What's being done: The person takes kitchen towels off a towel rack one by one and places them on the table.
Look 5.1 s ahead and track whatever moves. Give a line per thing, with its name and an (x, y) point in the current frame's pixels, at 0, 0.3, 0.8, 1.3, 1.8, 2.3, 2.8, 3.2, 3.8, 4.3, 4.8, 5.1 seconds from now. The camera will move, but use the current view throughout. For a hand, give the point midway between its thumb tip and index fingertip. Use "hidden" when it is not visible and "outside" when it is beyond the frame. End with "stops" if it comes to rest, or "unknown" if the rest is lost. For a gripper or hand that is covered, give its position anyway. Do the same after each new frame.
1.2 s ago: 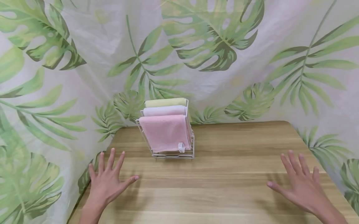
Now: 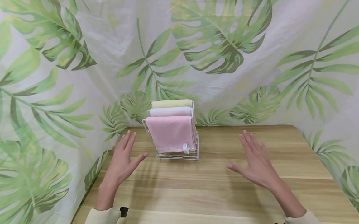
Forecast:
left hand: (135, 143) (136, 140) (136, 128) (140, 121) stops

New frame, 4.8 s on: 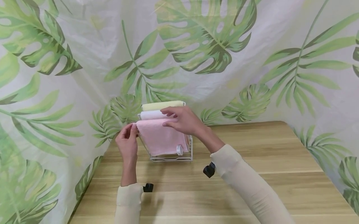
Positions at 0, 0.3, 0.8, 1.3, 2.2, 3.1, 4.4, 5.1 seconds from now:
pink towel: (163, 136) (163, 136) (164, 137) (163, 135) (159, 123) (181, 136) (212, 174) (214, 190)
right hand: (156, 118) (154, 122) (154, 123) (153, 119) (153, 103) (174, 113) (204, 155) (206, 170)

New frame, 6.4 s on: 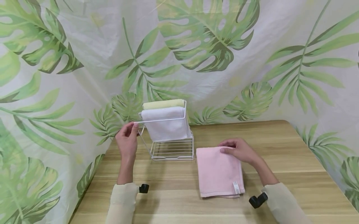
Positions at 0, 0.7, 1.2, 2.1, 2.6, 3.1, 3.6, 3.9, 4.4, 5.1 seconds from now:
right hand: (212, 148) (208, 146) (207, 148) (189, 117) (176, 106) (170, 104) (162, 105) (157, 109) (157, 112) (156, 114)

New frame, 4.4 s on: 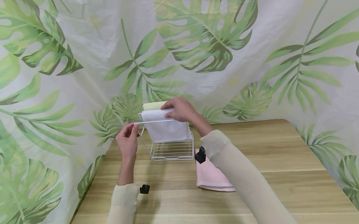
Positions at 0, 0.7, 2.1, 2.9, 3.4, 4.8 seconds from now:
white towel: (165, 125) (165, 128) (159, 111) (158, 100) (179, 96) (245, 159)
right hand: (156, 113) (155, 114) (153, 92) (157, 76) (178, 71) (240, 138)

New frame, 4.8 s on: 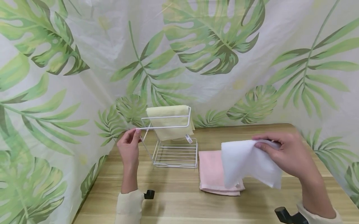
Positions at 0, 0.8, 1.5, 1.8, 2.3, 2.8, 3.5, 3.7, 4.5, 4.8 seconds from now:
white towel: (250, 162) (265, 177) (268, 183) (263, 173) (258, 169) (257, 167) (257, 167) (257, 167) (248, 167) (248, 167)
right hand: (246, 141) (263, 158) (265, 163) (260, 155) (253, 149) (248, 147) (247, 148) (246, 147) (229, 126) (217, 115)

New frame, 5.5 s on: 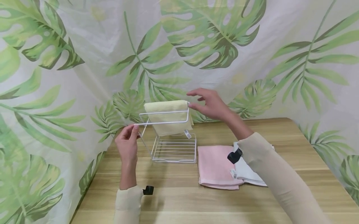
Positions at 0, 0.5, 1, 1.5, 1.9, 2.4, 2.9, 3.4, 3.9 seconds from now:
pale yellow towel: (168, 117) (168, 117) (168, 117) (168, 117) (170, 119) (172, 118) (166, 108) (164, 98) (172, 88)
right hand: (181, 100) (171, 98) (165, 99) (161, 104) (162, 106) (163, 103) (161, 90) (159, 77) (168, 62)

